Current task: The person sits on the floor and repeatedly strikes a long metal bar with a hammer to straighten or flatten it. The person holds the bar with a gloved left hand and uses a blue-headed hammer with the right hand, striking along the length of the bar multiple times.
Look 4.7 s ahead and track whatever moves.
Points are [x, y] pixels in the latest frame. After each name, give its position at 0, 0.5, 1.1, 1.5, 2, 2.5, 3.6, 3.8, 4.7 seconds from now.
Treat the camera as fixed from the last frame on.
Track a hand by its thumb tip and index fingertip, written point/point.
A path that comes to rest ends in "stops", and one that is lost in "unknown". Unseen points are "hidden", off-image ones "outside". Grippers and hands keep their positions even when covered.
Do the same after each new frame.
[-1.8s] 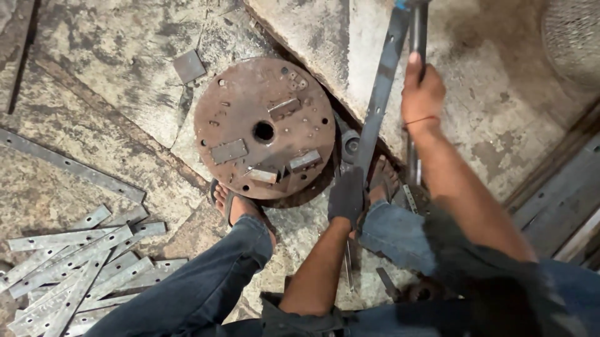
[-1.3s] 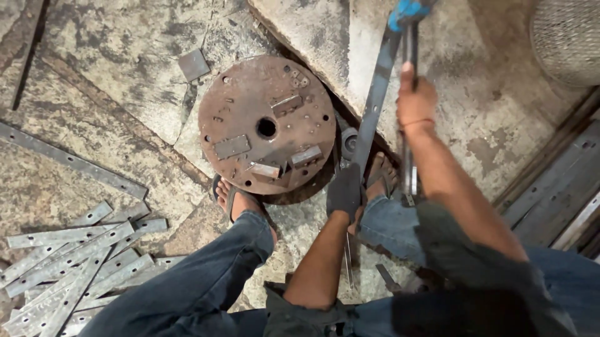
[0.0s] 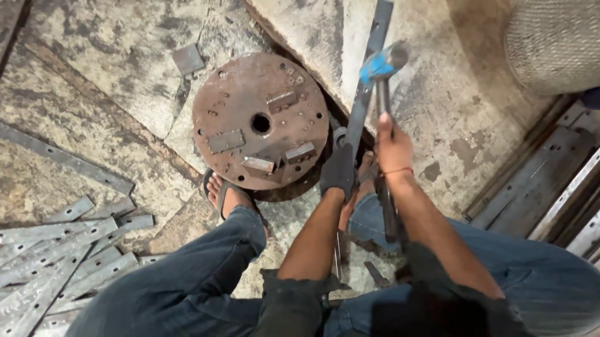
blue-headed hammer: [385, 126] [383, 103] [386, 89] [424, 103] [421, 127] stops
flat metal bar with holes: [364, 89] [360, 104] [358, 116] [362, 110] [384, 97] [410, 100] [380, 107] [369, 117] [377, 152]
thin shiny steel rod: [337, 239] [337, 239] [337, 239] [337, 239] [337, 239] [339, 215] [371, 167] [383, 193] [386, 235]
left hand: [346, 145]/[352, 161] [347, 182]/[346, 175] [344, 185]/[348, 196] [349, 174]/[360, 193] [400, 168]/[390, 152] [340, 182]/[318, 181] [348, 107]/[341, 93] [355, 110]/[347, 91] [364, 116]/[363, 95]
right hand: [383, 115]/[378, 136] [382, 84]/[384, 104] [385, 62]/[383, 91] [416, 104]/[423, 120] [384, 108]/[398, 102] [409, 117]/[390, 112] [376, 178]/[375, 146] [373, 185]/[369, 150] [388, 191]/[365, 158]

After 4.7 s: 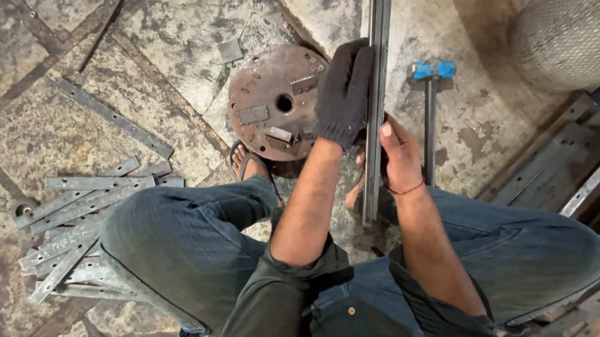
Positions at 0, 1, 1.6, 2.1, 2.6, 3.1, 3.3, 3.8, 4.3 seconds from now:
right hand: [387, 126]/[371, 109] [388, 122]/[368, 113] [388, 124]/[370, 108] [391, 128]/[369, 115] [387, 128]/[367, 116] [386, 128]/[367, 117] [386, 127]/[367, 110] [388, 127]/[365, 124] [387, 127]/[369, 111]

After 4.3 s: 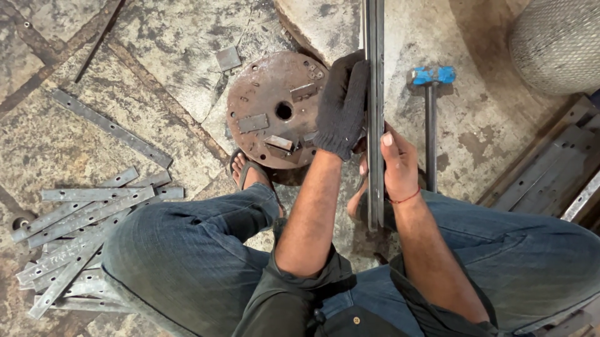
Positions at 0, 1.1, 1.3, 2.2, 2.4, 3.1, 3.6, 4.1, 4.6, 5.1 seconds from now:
blue-headed hammer: [431, 125] [431, 125] [431, 125] [431, 125] [431, 125] [431, 125] [431, 125] [431, 125] [434, 110] [415, 66]
flat metal bar with holes: [379, 103] [378, 107] [378, 106] [378, 107] [379, 107] [402, 109] [389, 100] [383, 84] [383, 72] [383, 69]
thin shiny steel rod: [370, 103] [368, 107] [369, 106] [369, 107] [370, 107] [359, 106] [335, 192] [338, 178] stops
left hand: [362, 69]/[364, 55] [360, 70]/[363, 57] [360, 71]/[363, 57] [361, 70]/[363, 58] [362, 71]/[365, 59] [363, 110]/[353, 103] [340, 179]/[329, 180] [356, 134]/[371, 148] [367, 120]/[369, 133] [367, 118]/[370, 133]
right hand: [388, 136]/[369, 119] [387, 137]/[371, 117] [387, 138]/[371, 118] [386, 139]/[368, 121] [387, 139]/[368, 122] [380, 127]/[402, 124] [373, 122]/[388, 121] [372, 104]/[389, 98] [426, 118]/[440, 120] [410, 45]/[403, 66]

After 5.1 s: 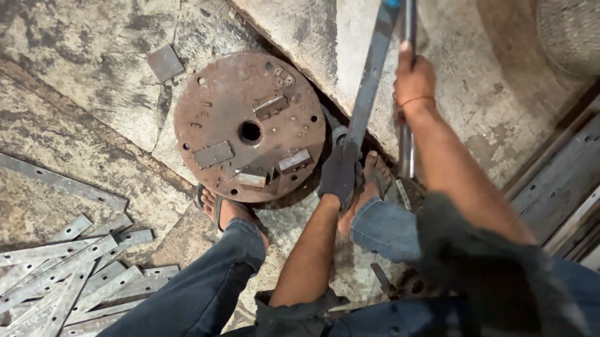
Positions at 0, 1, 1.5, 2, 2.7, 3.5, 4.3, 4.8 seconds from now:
blue-headed hammer: [410, 70] [383, 155] [389, 141] [391, 102] [406, 80] [429, 140] stops
flat metal bar with holes: [370, 80] [369, 75] [368, 89] [362, 98] [364, 118] [381, 123] [399, 130] [390, 147]
thin shiny steel rod: [326, 196] [326, 196] [326, 196] [326, 196] [326, 196] [326, 196] [324, 213] [352, 202]
left hand: [353, 144]/[359, 160] [350, 143]/[355, 158] [351, 156]/[358, 172] [351, 188]/[348, 178] [348, 193]/[353, 209] [388, 205]/[377, 188] [328, 209]/[321, 207] [355, 214]/[346, 204]
right hand: [403, 46]/[395, 73] [379, 148]/[382, 163] [386, 130]/[383, 151] [387, 87]/[385, 111] [401, 64]/[397, 90] [386, 119]/[412, 106] [394, 195]/[392, 154] [388, 199]/[388, 162]

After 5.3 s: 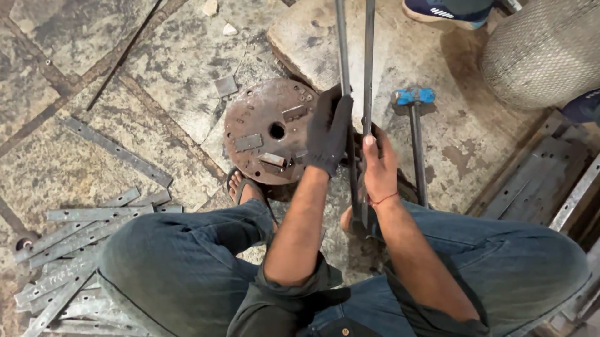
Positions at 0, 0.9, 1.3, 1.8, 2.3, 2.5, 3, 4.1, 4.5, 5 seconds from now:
flat metal bar with holes: [367, 103] [372, 117] [369, 122] [371, 118] [369, 120] [368, 121] [368, 118] [366, 115] [376, 112] [364, 112]
thin shiny steel rod: [347, 98] [365, 116] [363, 123] [363, 118] [362, 120] [361, 121] [361, 118] [361, 115] [345, 111] [355, 112]
left hand: [346, 100]/[341, 86] [362, 98]/[359, 82] [357, 97]/[356, 79] [358, 96]/[357, 82] [356, 97]/[356, 83] [356, 98]/[354, 83] [356, 95]/[355, 84] [356, 96]/[353, 85] [343, 96]/[343, 86] [355, 103]/[349, 91]
right hand: [368, 137]/[365, 128] [379, 135]/[371, 121] [375, 133]/[367, 120] [376, 132]/[367, 121] [373, 133]/[368, 121] [373, 134]/[368, 122] [373, 132]/[367, 121] [368, 135]/[369, 120] [364, 132]/[382, 121] [359, 135]/[366, 119]

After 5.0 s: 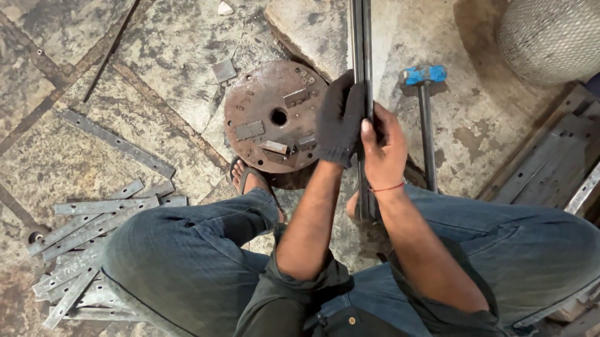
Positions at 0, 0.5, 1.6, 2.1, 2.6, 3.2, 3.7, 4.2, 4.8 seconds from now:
blue-headed hammer: [426, 124] [426, 124] [426, 124] [426, 124] [426, 124] [424, 112] [395, 95] [395, 112] [396, 93]
flat metal bar with holes: [368, 98] [368, 98] [371, 106] [377, 115] [366, 101] [364, 90] [367, 83] [371, 80] [362, 86]
thin shiny steel rod: [359, 98] [361, 98] [363, 106] [349, 159] [335, 174] hidden hidden hidden hidden
left hand: [359, 89]/[351, 75] [358, 88]/[354, 73] [362, 88]/[359, 74] [353, 152]/[344, 154] [341, 153]/[338, 157] [358, 132]/[359, 143] [357, 131]/[359, 138] [359, 125]/[360, 136] [354, 133]/[353, 145]
right hand: [364, 123]/[371, 106] [369, 125]/[372, 106] [374, 127]/[377, 109] [373, 127]/[379, 118] [357, 112]/[366, 105] [413, 110]/[425, 113] [386, 72]/[386, 85] [385, 96]/[392, 109] [390, 75]/[393, 92]

